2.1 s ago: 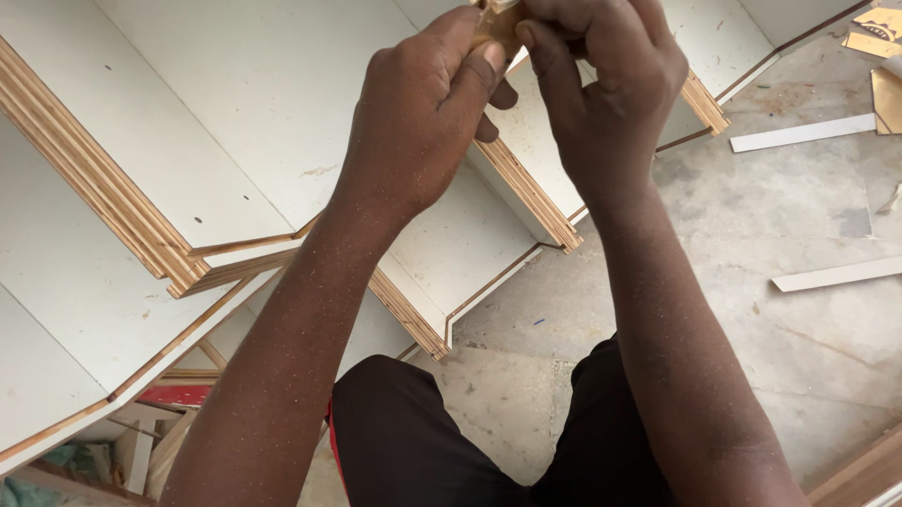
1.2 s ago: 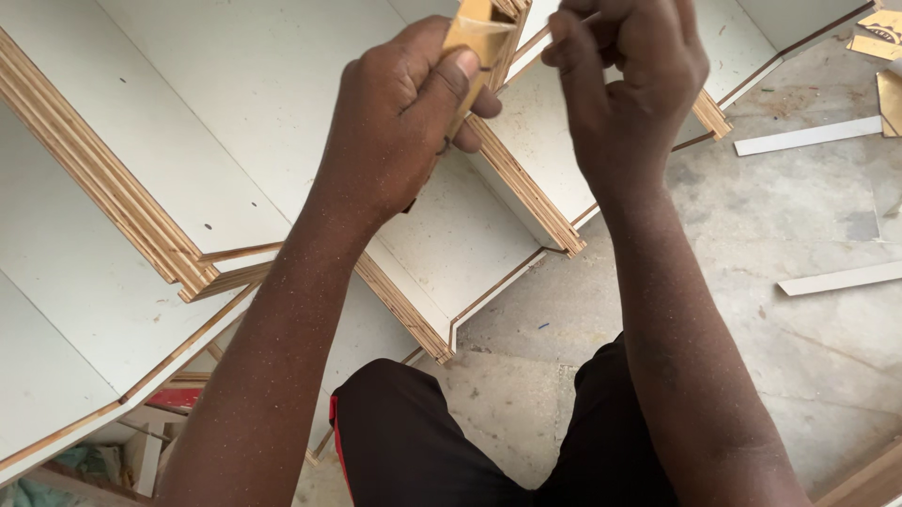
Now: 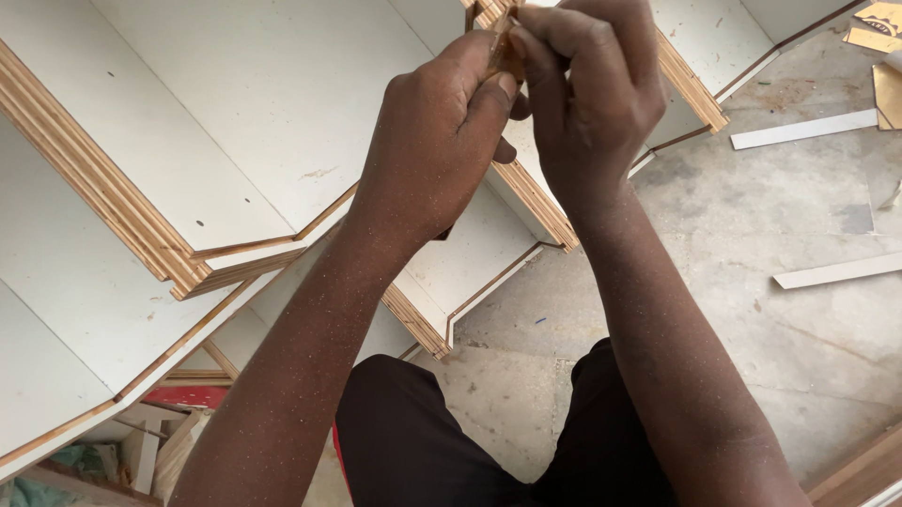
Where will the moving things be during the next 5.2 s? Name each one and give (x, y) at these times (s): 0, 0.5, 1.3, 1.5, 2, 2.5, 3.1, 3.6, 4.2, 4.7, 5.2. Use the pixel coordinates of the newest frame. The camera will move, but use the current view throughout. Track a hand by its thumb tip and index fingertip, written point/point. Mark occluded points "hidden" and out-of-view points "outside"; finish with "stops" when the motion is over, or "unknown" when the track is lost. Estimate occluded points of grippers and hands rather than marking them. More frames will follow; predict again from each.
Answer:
gold laminate strip: (503, 56) (512, 43) (522, 71) (480, 108) (489, 89) (481, 68) (448, 76) (446, 82) (451, 105) (479, 64) (500, 66)
left hand: (504, 72)/(517, 57) (519, 63)/(525, 59) (517, 81)/(518, 79) (467, 106)/(481, 117) (474, 80)/(492, 101) (483, 80)/(491, 83) (457, 93)/(466, 64) (454, 95)/(462, 92) (448, 122)/(477, 122) (484, 80)/(499, 81) (514, 78)/(529, 75)
right hand: (518, 25)/(533, 27) (531, 13)/(546, 26) (584, 38)/(588, 29) (782, 27)/outside outside (512, 37)/(537, 62) (463, 74)/(483, 60) (487, 63)/(502, 78) (649, 38)/(653, 38) (584, 26)/(579, 52) (524, 55)/(556, 54)

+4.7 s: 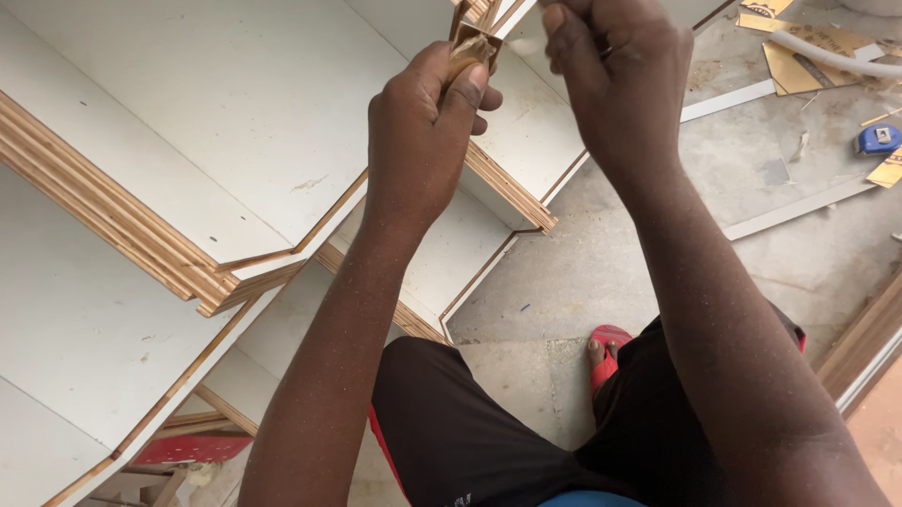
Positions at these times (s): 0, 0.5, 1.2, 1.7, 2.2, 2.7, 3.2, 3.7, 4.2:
gold laminate strip: (469, 56) (489, 56) (494, 68) (484, 77) (497, 86) (493, 90) (491, 87) (493, 97) (486, 99)
left hand: (478, 70)/(487, 70) (503, 66)/(514, 63) (510, 84)/(522, 64) (502, 89)/(512, 73) (513, 111)/(523, 102) (508, 107)/(520, 96) (504, 105)/(515, 93) (509, 112)/(513, 99) (503, 113)/(515, 104)
right hand: (562, 12)/(560, 36) (515, 42)/(538, 40) (518, 41)/(541, 42) (527, 53)/(540, 20) (538, 42)/(544, 72) (571, 26)/(534, 68) (545, 68)/(526, 69) (527, 68)/(531, 72) (521, 87)/(525, 83)

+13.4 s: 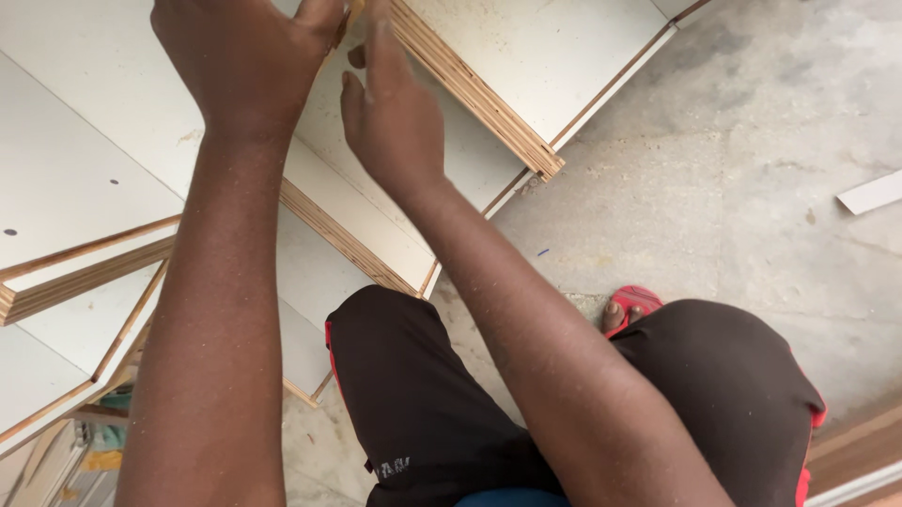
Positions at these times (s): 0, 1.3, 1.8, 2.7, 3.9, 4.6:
gold laminate strip: (352, 11) hidden hidden outside outside outside
left hand: outside outside/(320, 11) outside/(327, 17) outside outside outside
right hand: (352, 82)/outside (396, 99)/(389, 3) (386, 86)/outside (377, 29)/outside outside outside

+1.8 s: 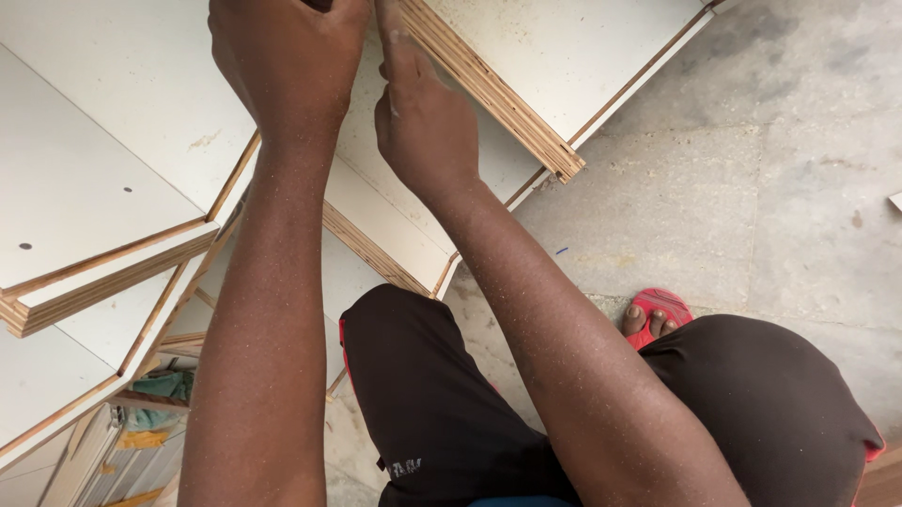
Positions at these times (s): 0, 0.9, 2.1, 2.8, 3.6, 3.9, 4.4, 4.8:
left hand: outside/(332, 20) outside outside outside outside outside outside outside
right hand: (396, 88)/outside (385, 30)/outside outside outside outside outside outside outside

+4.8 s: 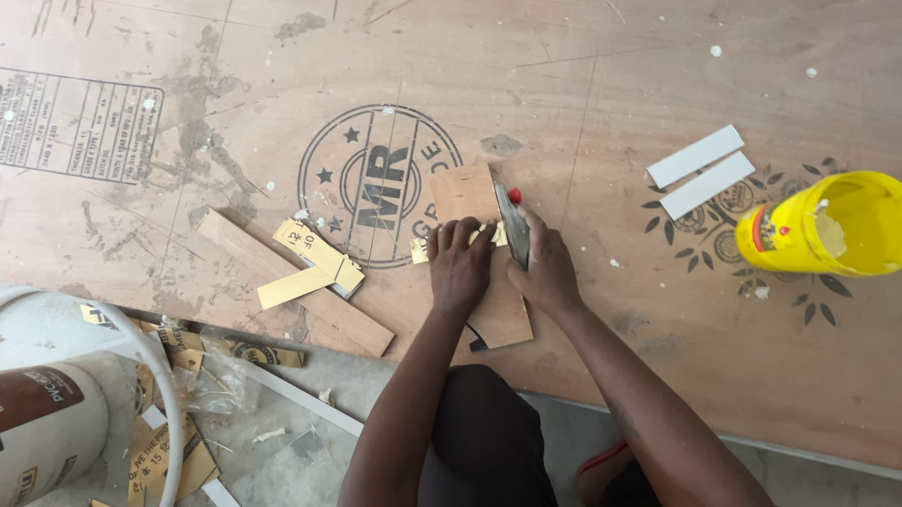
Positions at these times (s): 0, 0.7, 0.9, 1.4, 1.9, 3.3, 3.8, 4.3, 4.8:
small grey hand plane with red knob: (513, 224) (514, 235) (511, 205) (509, 212) (514, 228) (509, 202) (514, 225) (517, 223) (512, 217)
right hand: (513, 262)/(526, 208) (512, 266)/(522, 218) (507, 240)/(518, 192) (506, 241)/(518, 194) (509, 258)/(520, 209) (503, 228)/(516, 182) (512, 253)/(521, 206) (514, 249)/(526, 207) (507, 245)/(520, 199)

